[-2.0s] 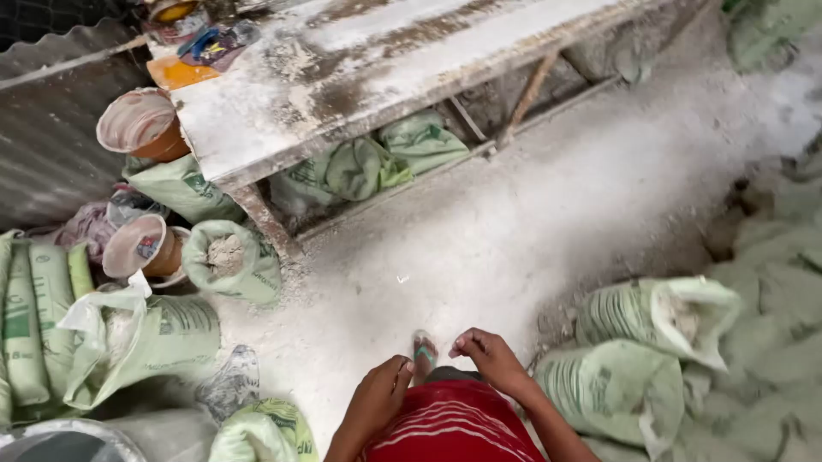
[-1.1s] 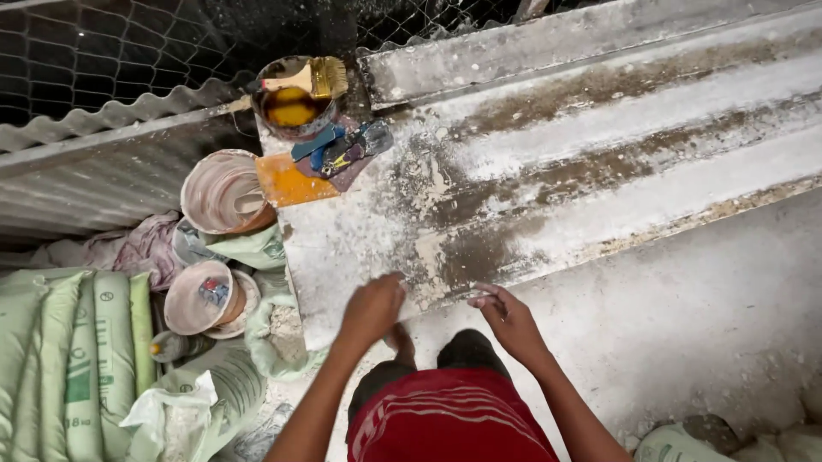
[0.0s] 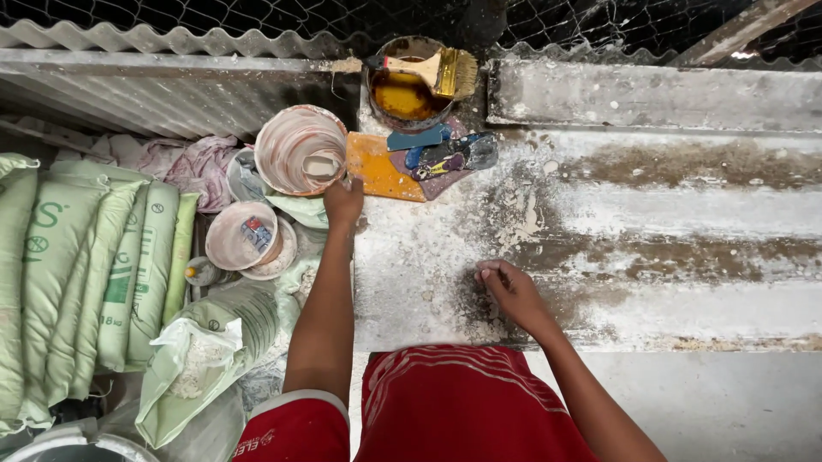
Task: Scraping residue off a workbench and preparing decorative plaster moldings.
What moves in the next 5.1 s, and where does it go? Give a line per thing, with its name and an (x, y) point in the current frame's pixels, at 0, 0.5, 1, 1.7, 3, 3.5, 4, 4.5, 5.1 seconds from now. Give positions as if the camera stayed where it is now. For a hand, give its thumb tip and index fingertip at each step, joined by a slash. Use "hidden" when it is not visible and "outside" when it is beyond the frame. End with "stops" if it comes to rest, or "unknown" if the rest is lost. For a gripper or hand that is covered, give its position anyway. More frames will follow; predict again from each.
orange plastic scraper: (383, 168) (367, 187) (442, 288) (299, 356) (335, 272) (405, 255) (418, 232) (417, 216) (450, 202)
left hand: (358, 178)/(346, 183) (338, 164)/(346, 169) (439, 323)/(443, 305) (324, 353)/(323, 332) (347, 255)/(327, 232) (409, 240)/(398, 217) (420, 220)/(414, 195) (407, 208)/(395, 178) (432, 199)/(428, 175)
right hand: (486, 272)/(479, 269) (480, 269)/(474, 263) (450, 287)/(473, 236) (412, 297)/(412, 269) (470, 300)/(476, 277) (512, 286)/(521, 268) (548, 282)/(555, 265) (554, 278)/(562, 261) (579, 265)/(593, 249)

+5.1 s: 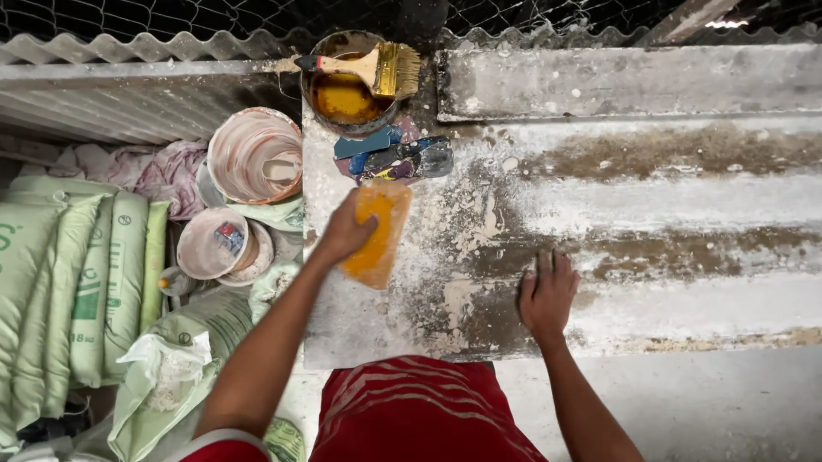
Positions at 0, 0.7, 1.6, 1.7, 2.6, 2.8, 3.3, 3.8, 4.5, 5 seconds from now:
orange plastic scraper: (375, 234) (459, 222) (453, 208) (473, 205) (553, 171) (507, 176) (427, 270) (397, 296) (395, 325) (360, 351)
left hand: (377, 218)/(371, 192) (456, 205)/(439, 178) (462, 190)/(450, 165) (479, 191)/(468, 166) (558, 157)/(552, 129) (508, 162)/(506, 133) (428, 258)/(413, 230) (390, 280)/(375, 253) (386, 314)/(361, 294) (357, 375)/(379, 364)
right hand: (536, 271)/(551, 252) (540, 265)/(552, 244) (540, 266)/(555, 244) (545, 262)/(561, 240) (544, 259)/(563, 237) (545, 259)/(561, 236) (538, 263)/(553, 239) (555, 321)/(556, 307) (542, 348)/(544, 346) (537, 324)/(560, 302)

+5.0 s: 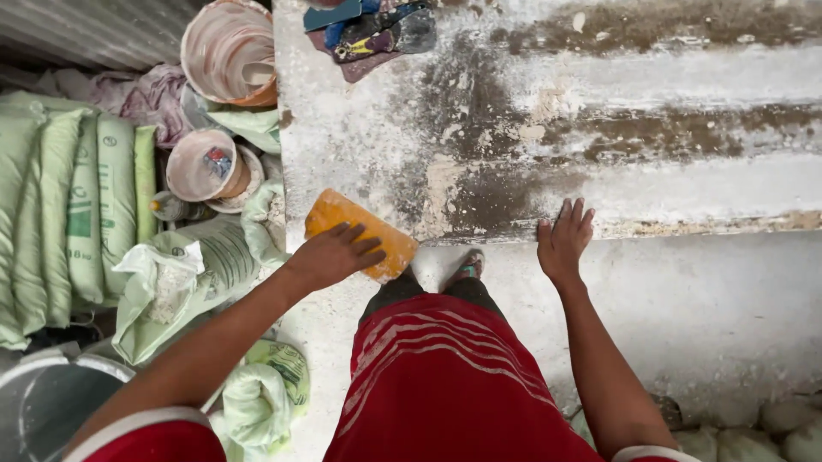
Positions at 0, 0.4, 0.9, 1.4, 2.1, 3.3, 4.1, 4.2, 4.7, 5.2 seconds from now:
orange plastic scraper: (361, 235) (359, 239) (368, 258) (352, 247) (388, 245) (409, 231) (399, 212) (441, 206) (397, 187) (381, 181)
left hand: (358, 258)/(381, 249) (358, 264)/(374, 256) (365, 284)/(381, 275) (351, 272)/(367, 264) (388, 269)/(399, 264) (407, 257)/(426, 248) (394, 236)/(411, 233) (442, 231)/(453, 228) (388, 209)/(410, 208) (380, 199)/(388, 197)

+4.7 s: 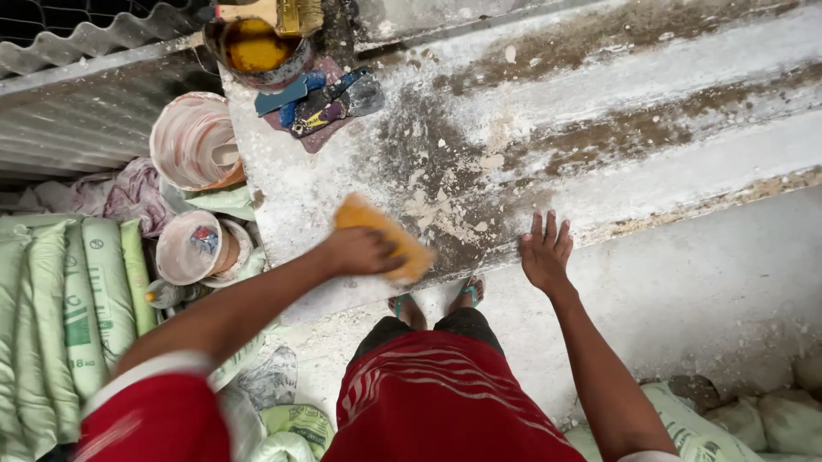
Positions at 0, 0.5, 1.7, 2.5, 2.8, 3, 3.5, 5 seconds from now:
orange plastic scraper: (384, 239) (368, 236) (462, 197) (548, 226) (534, 244) (532, 247) (542, 165) (481, 132)
left hand: (380, 262)/(400, 256) (370, 253)/(377, 249) (458, 222)/(459, 220) (553, 250)/(555, 246) (533, 270)/(549, 258) (536, 265)/(542, 260) (546, 191)/(562, 146) (477, 112)/(464, 102)
right hand: (525, 235)/(539, 213) (521, 235)/(536, 213) (517, 237)/(535, 216) (583, 215)/(574, 202) (692, 212)/(677, 203) (679, 214)/(664, 208) (654, 188)/(644, 175) (634, 182)/(639, 161)

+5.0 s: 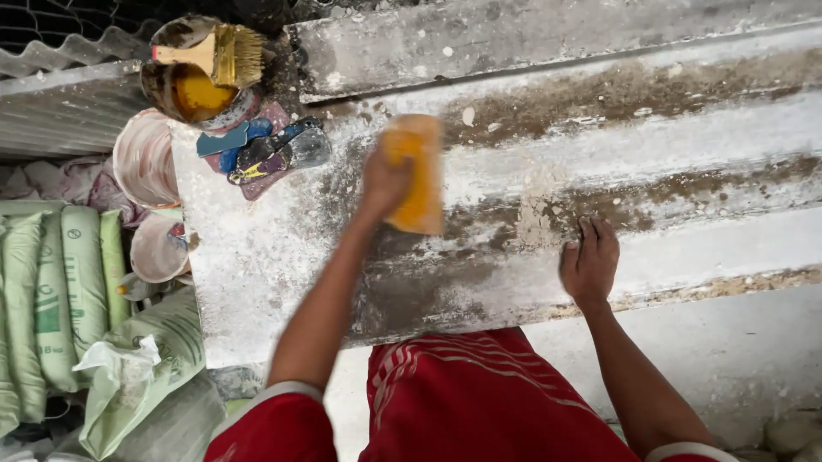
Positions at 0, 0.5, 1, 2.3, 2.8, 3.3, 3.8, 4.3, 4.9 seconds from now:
orange plastic scraper: (414, 175) (441, 149) (496, 159) (427, 196) (564, 216) (554, 162) (697, 161) (521, 213) (670, 247)
left hand: (408, 155)/(399, 140) (443, 126)/(436, 96) (497, 142)/(486, 111) (426, 180)/(412, 158) (559, 202)/(537, 181) (552, 144)/(542, 132) (705, 139)/(696, 107) (520, 197)/(504, 172) (674, 236)/(657, 209)
right hand: (573, 243)/(584, 221) (574, 243)/(584, 221) (571, 245)/(581, 224) (567, 250)/(588, 224) (654, 249)/(666, 220) (739, 229)/(757, 200) (741, 228)/(760, 195) (739, 220)/(743, 196) (746, 229)/(746, 207)

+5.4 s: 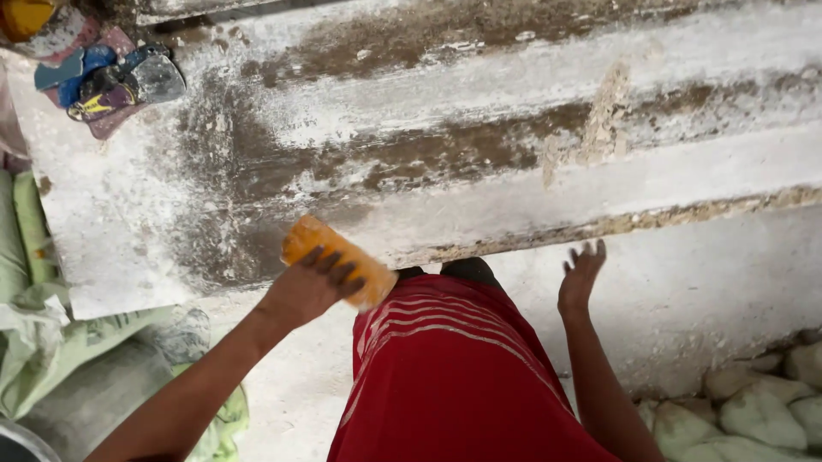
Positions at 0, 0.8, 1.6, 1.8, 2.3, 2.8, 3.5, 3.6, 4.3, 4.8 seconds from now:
orange plastic scraper: (339, 262) (452, 239) (614, 209) (587, 201) (556, 175) (470, 110) (577, 119) (599, 106) (614, 64) (487, 83)
left hand: (334, 289)/(360, 274) (447, 260)/(458, 255) (612, 229)/(613, 226) (578, 232)/(599, 217) (555, 195)/(570, 187) (470, 119)/(456, 114) (571, 106)/(555, 86) (597, 93)/(582, 69) (614, 42)/(599, 12) (481, 70)/(469, 56)
right hand: (593, 246)/(604, 238) (547, 298)/(539, 285) (651, 260)/(634, 250) (703, 230)/(703, 217) (690, 212)/(701, 196) (672, 178)/(686, 159) (670, 140)/(679, 119) (671, 142)/(678, 122) (670, 145)/(679, 124) (671, 138)/(684, 119)

